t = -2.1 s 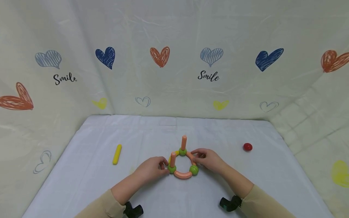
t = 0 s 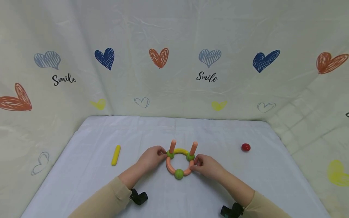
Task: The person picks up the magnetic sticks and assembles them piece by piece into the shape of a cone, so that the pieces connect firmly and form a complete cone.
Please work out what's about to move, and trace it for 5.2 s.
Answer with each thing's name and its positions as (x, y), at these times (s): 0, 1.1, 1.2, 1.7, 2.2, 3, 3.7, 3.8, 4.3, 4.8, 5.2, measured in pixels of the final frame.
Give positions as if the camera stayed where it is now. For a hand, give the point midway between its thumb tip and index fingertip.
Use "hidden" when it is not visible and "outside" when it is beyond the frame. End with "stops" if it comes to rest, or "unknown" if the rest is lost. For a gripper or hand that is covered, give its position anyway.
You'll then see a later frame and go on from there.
straight yellow magnetic stick: (116, 155) (116, 155) (116, 155) (116, 155) (116, 155) (116, 155) (118, 153) (120, 152) (132, 154) (150, 159) (167, 159)
left hand: (171, 156) (158, 151) (154, 150) (129, 148) (121, 149) (122, 152) (124, 149) (126, 149) (140, 152) (157, 155) (173, 156)

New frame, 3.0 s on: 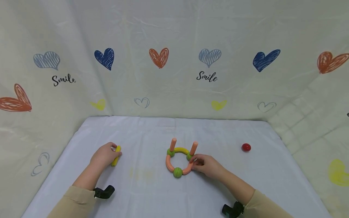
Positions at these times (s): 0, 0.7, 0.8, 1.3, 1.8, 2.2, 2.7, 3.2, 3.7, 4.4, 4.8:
straight yellow magnetic stick: (116, 156) (118, 153) (120, 153) (133, 154) (151, 159) (167, 159) (176, 161) (178, 162) stops
left hand: (122, 152) (124, 150) (126, 149) (140, 152) (157, 155) (173, 156) (182, 158) (184, 161) (186, 161) (179, 151) (174, 148)

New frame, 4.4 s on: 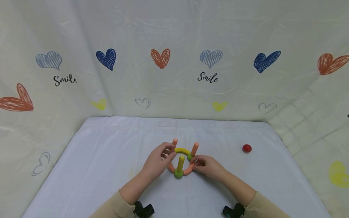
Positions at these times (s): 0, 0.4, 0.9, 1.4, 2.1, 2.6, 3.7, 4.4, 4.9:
red magnetic ball: (247, 148) (247, 148) (247, 148) (247, 148) (246, 148) (246, 148) (248, 152) (238, 149) (223, 146)
left hand: (181, 152) (176, 149) (173, 155) (173, 160) (173, 161) unknown
right hand: (196, 166) (198, 167) (214, 160) (235, 149) (251, 144) (251, 147) (252, 151) (241, 149) (226, 145)

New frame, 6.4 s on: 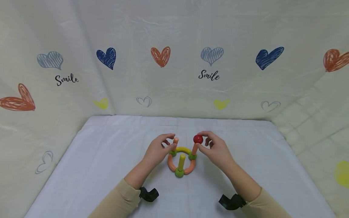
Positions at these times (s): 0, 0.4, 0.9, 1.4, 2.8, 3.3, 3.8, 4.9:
straight peach magnetic stick: (195, 148) (195, 149) (193, 148) (191, 149) (189, 149) (188, 149) hidden hidden
red magnetic ball: (198, 139) (197, 139) (194, 139) (189, 140) (183, 141) (183, 141) (183, 141) hidden
left hand: (180, 141) (181, 141) (183, 143) (184, 144) (183, 146) (180, 154) (184, 159) unknown
right hand: (202, 141) (201, 141) (197, 141) (192, 142) (187, 143) stops

